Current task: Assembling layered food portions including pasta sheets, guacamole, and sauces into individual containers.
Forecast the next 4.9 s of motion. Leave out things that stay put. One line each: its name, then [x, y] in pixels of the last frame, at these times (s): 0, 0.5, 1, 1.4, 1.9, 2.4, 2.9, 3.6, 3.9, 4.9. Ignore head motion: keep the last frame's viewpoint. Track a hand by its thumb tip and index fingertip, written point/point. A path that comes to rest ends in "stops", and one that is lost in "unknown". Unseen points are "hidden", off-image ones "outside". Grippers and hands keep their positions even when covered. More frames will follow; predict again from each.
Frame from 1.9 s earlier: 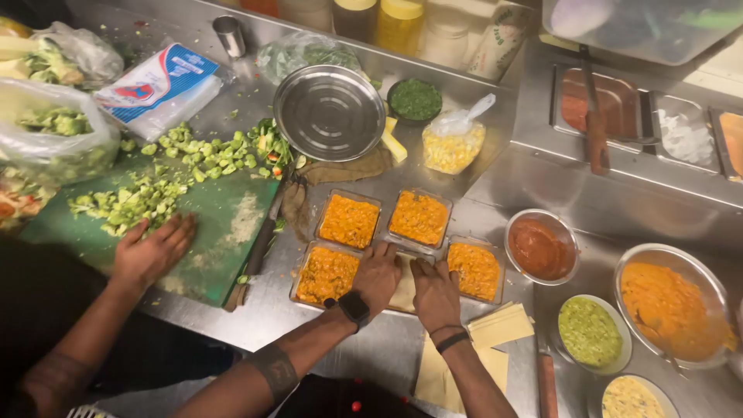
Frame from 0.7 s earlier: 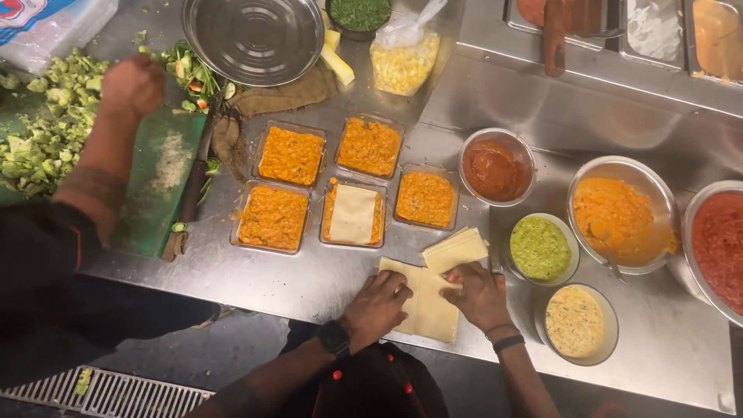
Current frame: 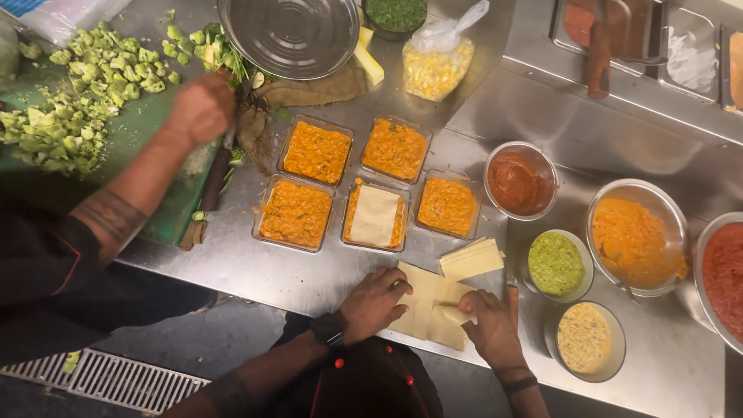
pasta sheet: [450, 310] [435, 310] [308, 232] [300, 220] [293, 217] [299, 217] [301, 226] stops
left hand: [405, 311]/[409, 293] [399, 337]/[408, 306] [286, 241]/[273, 237] [269, 230]/[256, 222] [240, 222]/[232, 214] [202, 196]/[194, 194] [226, 213]/[219, 213] [237, 211]/[233, 210] [241, 213]/[238, 211] [251, 217]/[249, 216]
right hand: [465, 324]/[464, 310] [431, 322]/[430, 304] [296, 206]/[304, 196] [277, 196]/[283, 186] [267, 193]/[269, 178] [266, 229]/[271, 181] [401, 223]/[415, 205] [450, 301]/[460, 284] [411, 311]/[429, 312] [412, 304]/[433, 308]

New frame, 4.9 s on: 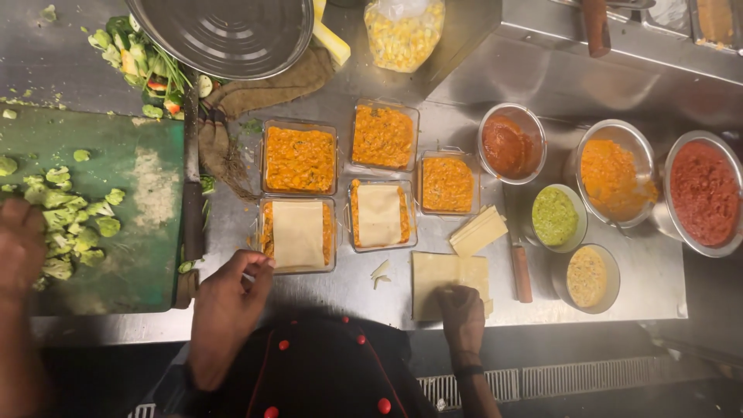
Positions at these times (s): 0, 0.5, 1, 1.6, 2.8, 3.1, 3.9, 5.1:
pasta sheet: [469, 283] [465, 280] [462, 278] [435, 292] [293, 210] [295, 173] [299, 165] [298, 161]
left hand: [271, 266]/[264, 262] [260, 262]/[253, 257] [263, 260]/[255, 259] [266, 266]/[263, 257] [291, 188]/[283, 169] [301, 150]/[301, 131] [295, 143]/[297, 130] [289, 161]/[296, 155]
right hand: [439, 291]/[457, 288] [439, 279]/[452, 280] [429, 287]/[445, 284] [433, 295]/[434, 297] [314, 234]/[307, 231] [294, 193]/[300, 211] [293, 187]/[324, 197] [372, 221]/[350, 191]

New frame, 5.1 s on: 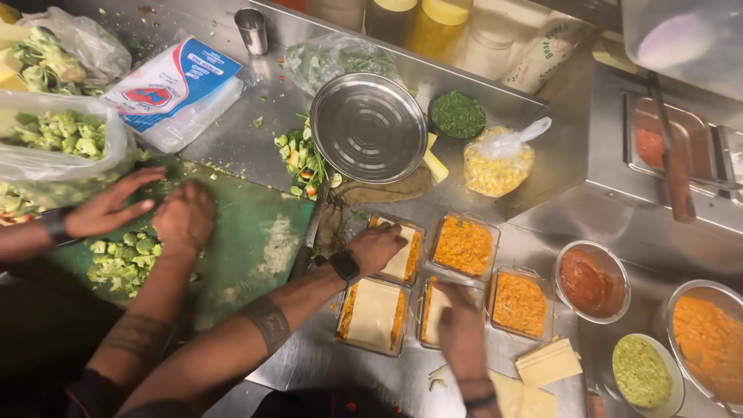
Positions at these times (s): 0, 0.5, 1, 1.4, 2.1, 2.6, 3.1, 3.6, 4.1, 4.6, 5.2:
small pasta sheet piece: hidden hidden [527, 411] [527, 411] outside outside [559, 394] [556, 311] [559, 309] [573, 314] [573, 314]
left hand: [390, 249]/[396, 246] [380, 274]/[390, 270] outside outside/[529, 416] outside outside/[523, 414] [574, 397]/[570, 384] [553, 305]/[552, 288] [535, 295]/[541, 285] [548, 356]/[562, 348] outside
right hand: [450, 313]/[436, 282] outside outside/[551, 398] outside outside outside outside/[581, 393] [561, 319]/[564, 323] [550, 311]/[570, 312] [595, 417]/[595, 403] outside

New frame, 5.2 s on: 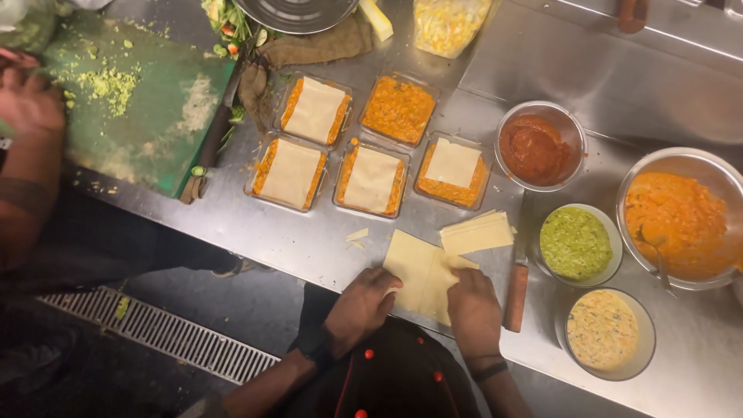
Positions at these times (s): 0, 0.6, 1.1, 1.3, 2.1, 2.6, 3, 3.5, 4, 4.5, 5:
small pasta sheet piece: [448, 279] [473, 263] [456, 176] [451, 176] stops
pasta sheet: hidden [418, 275] [418, 275] [418, 275] [418, 275] [418, 275] [410, 275] [408, 283] [388, 243] [375, 136] [394, 103]
left hand: [394, 295]/[398, 283] [467, 247]/[468, 239] [453, 161]/[445, 157] [446, 158]/[442, 157] [435, 162]/[433, 157] [435, 178]/[443, 172] [400, 258]/[410, 227] [406, 253]/[412, 241] [385, 236]/[391, 225] [371, 130]/[376, 113] [382, 86]/[386, 72]
right hand: [457, 290]/[456, 277] [488, 255]/[480, 247] [471, 176]/[483, 164] [461, 177]/[475, 160] [464, 178]/[465, 154] [480, 269]/[481, 256] [418, 271]/[426, 241] [415, 262]/[422, 252] [393, 243]/[388, 235] [393, 140]/[396, 139] [407, 105]/[419, 110]

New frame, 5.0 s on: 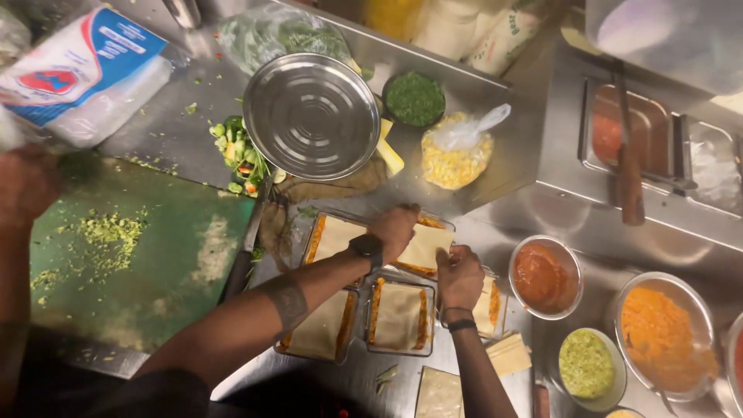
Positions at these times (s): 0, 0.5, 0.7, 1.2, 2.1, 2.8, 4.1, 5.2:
pasta sheet: [425, 246] [421, 240] [416, 236] [421, 237] [413, 232] stops
bowl of guacamole: [590, 366] [590, 366] [590, 366] [590, 366] [590, 366] [585, 359] [377, 371] [287, 300]
metal spoon: hidden hidden hidden hidden [700, 369] [714, 378] [449, 318] [415, 268]
left hand: [411, 229]/[414, 215] [400, 220]/[407, 209] [393, 216]/[397, 207] [397, 252]/[406, 244] outside [565, 353]/[554, 332] [298, 358]/[367, 336] [211, 288]/[287, 275]
right hand: [438, 249]/[449, 252] [429, 246]/[438, 244] [425, 249]/[428, 246] [454, 289]/[450, 272] [737, 363]/[725, 367] [733, 402]/[730, 387] [473, 361]/[467, 339] [428, 308]/[426, 296]

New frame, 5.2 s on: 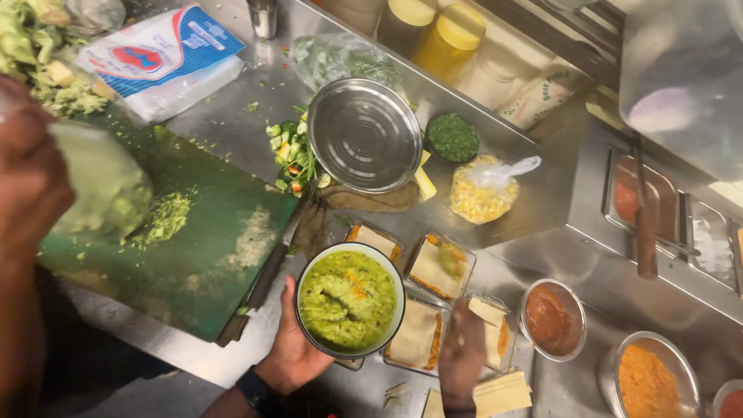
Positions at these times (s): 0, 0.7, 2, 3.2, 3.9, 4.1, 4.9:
bowl of guacamole: [349, 300] [351, 293] [319, 301] [280, 330] [345, 350] [361, 345] [330, 341]
metal spoon: [455, 290] [394, 335] [389, 301] [381, 359] [386, 413] [404, 403] [461, 356]
left hand: [287, 276]/[351, 276] [297, 286]/[342, 273] [251, 288]/[314, 276] [203, 324]/[271, 300] [297, 330]/[341, 316] [311, 332]/[351, 316] [265, 317]/[327, 312]
right hand: [467, 329]/[466, 317] [429, 348]/[412, 340] [435, 346]/[425, 322] [392, 377]/[391, 358] outside/[399, 413] outside/[418, 404] outside/[470, 401]

